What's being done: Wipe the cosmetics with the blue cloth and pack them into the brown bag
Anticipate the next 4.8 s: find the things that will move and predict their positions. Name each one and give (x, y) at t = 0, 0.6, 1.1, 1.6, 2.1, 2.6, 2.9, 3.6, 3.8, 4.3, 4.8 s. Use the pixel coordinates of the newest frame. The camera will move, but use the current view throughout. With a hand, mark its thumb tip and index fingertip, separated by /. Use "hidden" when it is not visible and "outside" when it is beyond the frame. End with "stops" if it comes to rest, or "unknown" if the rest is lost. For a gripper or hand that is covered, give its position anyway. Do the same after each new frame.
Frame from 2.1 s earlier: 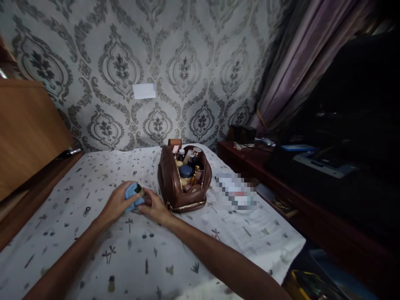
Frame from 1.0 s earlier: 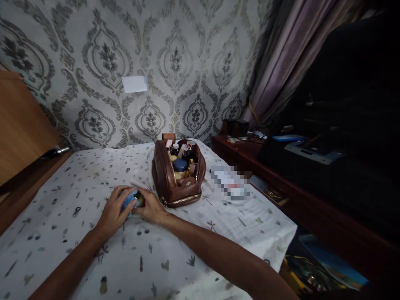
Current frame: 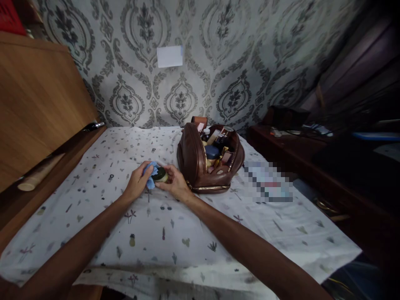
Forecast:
blue cloth: (151, 174) (152, 176) (149, 175) (152, 178) (152, 178) (156, 181) (154, 181) (151, 182) (150, 183) (150, 171) (152, 171)
left hand: (153, 166)/(156, 167) (160, 175)/(160, 168) (159, 176)/(161, 163) (162, 179)/(160, 167) (160, 178)/(158, 169) (163, 185)/(166, 169) (161, 181)/(162, 167) (157, 169)/(159, 169) (157, 167)/(160, 169) (161, 176)/(152, 161) (161, 175)/(154, 162)
right hand: (154, 185)/(161, 170) (155, 184)/(162, 167) (156, 179)/(159, 172) (164, 168)/(160, 174) (161, 173)/(160, 171) (163, 167)/(162, 179) (160, 172)/(160, 175) (155, 187)/(157, 172) (156, 187)/(156, 173) (155, 185)/(156, 170) (158, 180)/(160, 170)

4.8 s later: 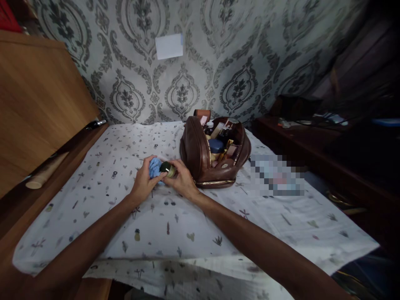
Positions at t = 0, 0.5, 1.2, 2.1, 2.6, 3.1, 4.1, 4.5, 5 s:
blue cloth: (154, 167) (151, 168) (152, 180) hidden hidden (200, 121) (200, 111) (171, 153) (156, 171)
small jar with dark green lid: (168, 169) (166, 170) (165, 170) (239, 98) (226, 106) hidden hidden hidden hidden
white cosmetic tube: hidden hidden hidden (169, 163) (169, 163) (169, 163) (169, 163) (169, 163) (162, 177)
left hand: (163, 171)/(156, 158) (158, 165)/(154, 162) (157, 163)/(163, 165) (209, 112)/(211, 113) (206, 125)/(207, 124) (201, 124)/(201, 124) (205, 110)/(208, 106) (171, 156)/(176, 150) (156, 172)/(164, 171)
right hand: (160, 176)/(163, 166) (158, 178)/(162, 165) (158, 178)/(162, 165) (233, 104)/(240, 97) (224, 111)/(226, 99) (212, 131)/(203, 120) (218, 120)/(209, 119) (197, 164)/(188, 169) (168, 183)/(165, 180)

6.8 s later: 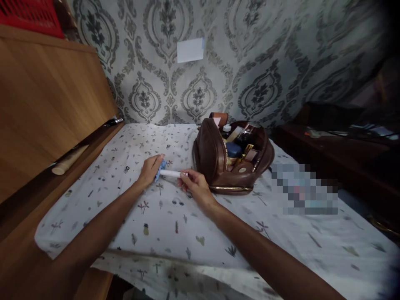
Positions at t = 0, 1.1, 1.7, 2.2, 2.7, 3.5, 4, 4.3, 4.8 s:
blue cloth: (160, 169) (163, 171) (167, 169) (166, 171) (171, 172) (171, 170) (173, 177) (169, 178) (161, 161)
white cosmetic tube: (173, 173) (173, 183) (176, 177) (179, 183) (181, 181) (181, 189) (184, 172) (183, 173) (172, 175)
left hand: (163, 154)/(158, 166) (170, 159)/(166, 169) (179, 170)/(178, 157) (173, 159)/(171, 170) (182, 174)/(181, 163) (181, 169)/(179, 167) (181, 185)/(183, 175) (177, 187)/(179, 177) (168, 155)/(168, 160)
right hand: (178, 173)/(177, 175) (169, 183)/(170, 189) (176, 177)/(173, 182) (175, 176)/(176, 180) (178, 172)/(178, 178) (178, 172)/(178, 179) (180, 171)/(184, 174) (185, 169)/(191, 165) (176, 180)/(181, 183)

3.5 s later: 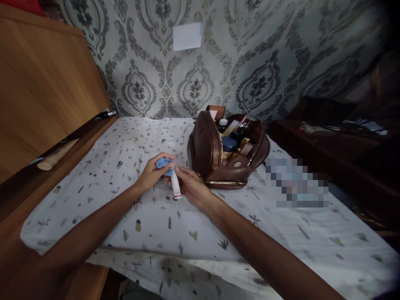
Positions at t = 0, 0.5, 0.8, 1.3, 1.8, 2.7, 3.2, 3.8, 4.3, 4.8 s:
blue cloth: (164, 165) (166, 172) (162, 173) (155, 156) (154, 156) (150, 154) (152, 154) (156, 157) (157, 158) (170, 168)
white cosmetic tube: (176, 184) (178, 167) (177, 168) (166, 169) (168, 169) (166, 168) (169, 167) (169, 168) (168, 165) (183, 163)
left hand: (175, 163)/(174, 161) (174, 180)/(177, 170) (170, 182)/(174, 172) (162, 149)/(162, 154) (162, 151)/(163, 147) (158, 146)/(159, 152) (160, 149)/(158, 156) (166, 155)/(164, 153) (164, 152)/(166, 158) (177, 178)/(179, 155)
right hand: (172, 167)/(172, 174) (173, 166)/(178, 168) (178, 163)/(185, 160) (170, 175)/(175, 178) (169, 168)/(172, 183) (167, 172)/(170, 178) (168, 173)/(173, 172) (171, 168)/(169, 180) (169, 170)/(169, 175) (173, 167)/(173, 169)

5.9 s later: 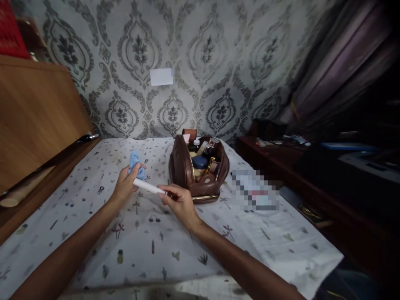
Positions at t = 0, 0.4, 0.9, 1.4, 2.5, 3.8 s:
blue cloth: (136, 164) (177, 161) (184, 164) (184, 163) (183, 164) (141, 166)
white cosmetic tube: (149, 187) (190, 180) (207, 154) hidden hidden hidden
left hand: (142, 162)/(145, 171) (178, 157)/(180, 156) (177, 169)/(190, 160) (177, 169)/(190, 160) (178, 169)/(189, 160) (183, 164)/(177, 149)
right hand: (158, 193)/(155, 190) (188, 196)/(187, 196) (207, 165)/(208, 156) (196, 163)/(192, 163) (198, 144)/(192, 148) (225, 137)/(210, 140)

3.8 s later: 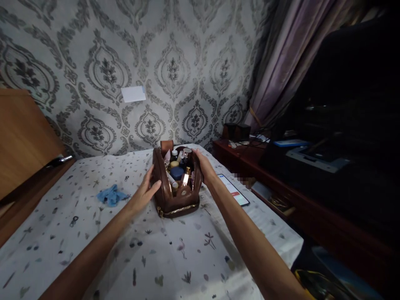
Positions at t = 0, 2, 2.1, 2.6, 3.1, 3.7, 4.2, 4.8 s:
left hand: (157, 179)/(153, 163) (167, 136)/(165, 142) (168, 138)/(164, 143) (167, 142)/(164, 139) (170, 141)/(166, 135) (174, 143)/(171, 146) (171, 147)/(172, 146) (172, 152)/(177, 147)
right hand: (194, 147)/(184, 151) (178, 149)/(174, 144) (178, 150)/(174, 144) (178, 150)/(173, 144) (178, 149)/(173, 144) (179, 149)/(175, 146) (178, 153)/(171, 153) (179, 153)/(172, 151)

